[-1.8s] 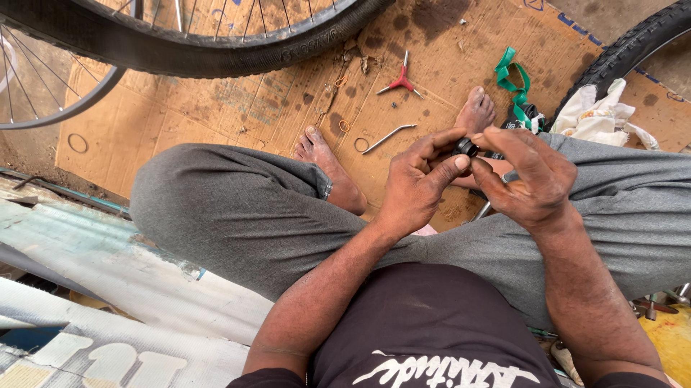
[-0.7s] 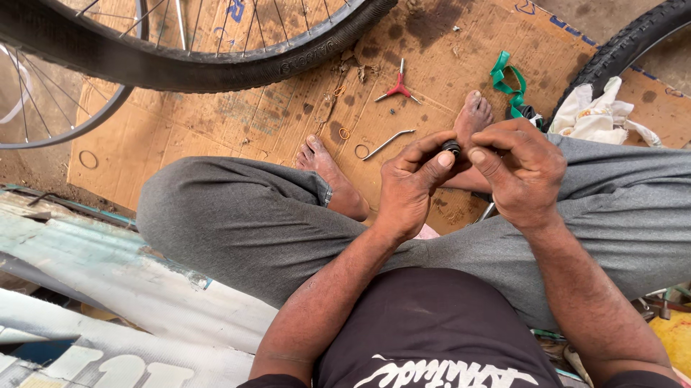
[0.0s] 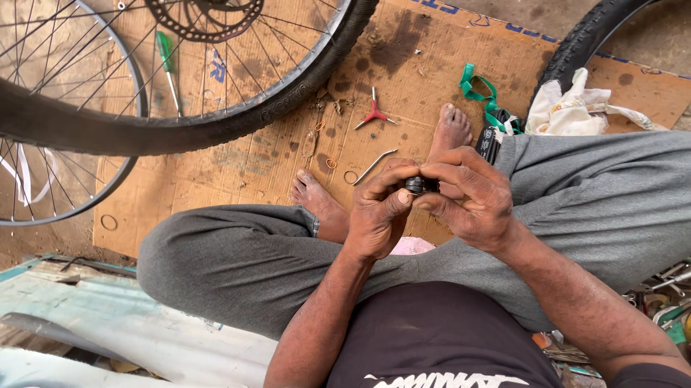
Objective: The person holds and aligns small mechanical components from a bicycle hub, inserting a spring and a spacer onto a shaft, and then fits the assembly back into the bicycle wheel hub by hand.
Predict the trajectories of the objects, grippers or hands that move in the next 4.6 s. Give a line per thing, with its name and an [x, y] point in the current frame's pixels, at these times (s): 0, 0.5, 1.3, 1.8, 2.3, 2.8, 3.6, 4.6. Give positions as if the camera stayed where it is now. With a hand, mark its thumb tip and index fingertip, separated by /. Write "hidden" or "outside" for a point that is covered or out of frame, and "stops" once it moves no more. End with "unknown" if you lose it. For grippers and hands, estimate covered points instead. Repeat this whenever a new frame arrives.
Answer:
small black cylindrical bicycle component: [419, 185] [410, 180] [414, 169] [412, 175] [412, 174] [410, 178] [413, 179] [410, 199]
left hand: [408, 198]/[412, 172] [405, 194]/[404, 172] [403, 180]/[399, 158] [413, 188]/[407, 164] [412, 185]/[404, 162] [413, 189]/[405, 165] [414, 191]/[409, 172] [416, 214]/[404, 181]
right hand: [418, 208]/[425, 170] [414, 199]/[412, 165] [429, 163]/[409, 163] [421, 169]/[413, 158] [425, 173]/[416, 162] [426, 180]/[417, 164] [423, 184]/[412, 169] [418, 194]/[409, 192]

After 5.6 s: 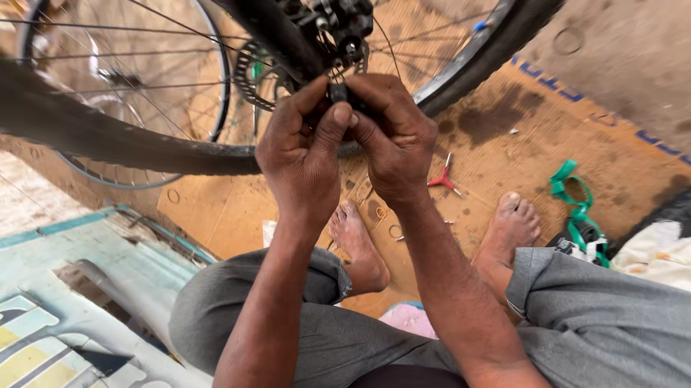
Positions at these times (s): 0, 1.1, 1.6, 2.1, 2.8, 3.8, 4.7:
small black cylindrical bicycle component: [339, 94] hidden hidden [341, 29] [336, 20] [341, 23] [329, 27]
left hand: [344, 108]/[326, 85] [345, 45]/[344, 62] [339, 38]/[329, 22] [338, 40]/[324, 20] [331, 30]/[316, 1] [336, 37]/[326, 9] [331, 34]/[312, 27]
right hand: [347, 114]/[351, 84] [363, 56]/[355, 53] [349, 48]/[351, 23] [349, 50]/[354, 27] [344, 31]/[347, 17] [357, 36]/[351, 29] [339, 29]/[344, 27]

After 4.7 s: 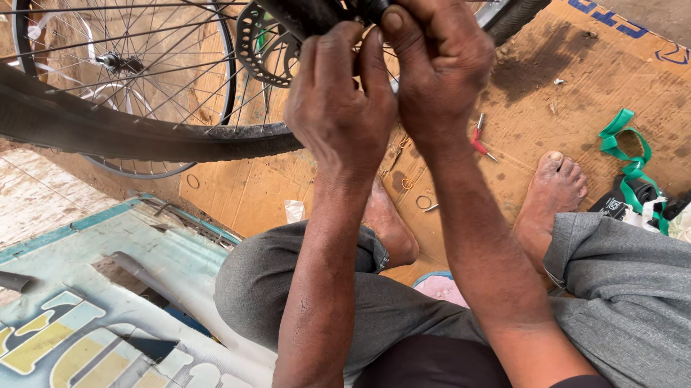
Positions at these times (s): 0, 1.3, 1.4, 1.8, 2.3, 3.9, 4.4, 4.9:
small black cylindrical bicycle component: [373, 8] outside outside [399, 7] hidden hidden hidden hidden
left hand: [376, 19]/[356, 12] [365, 4]/[353, 7] [369, 5]/[355, 16] [364, 8]/[351, 19] [365, 15]/[353, 36] [366, 47]/[336, 56] [394, 61]/[381, 30] [368, 45]/[382, 38]
right hand: [384, 10]/[390, 8] outside outside [390, 7]/outside [388, 10]/outside [393, 17]/[412, 35] unknown

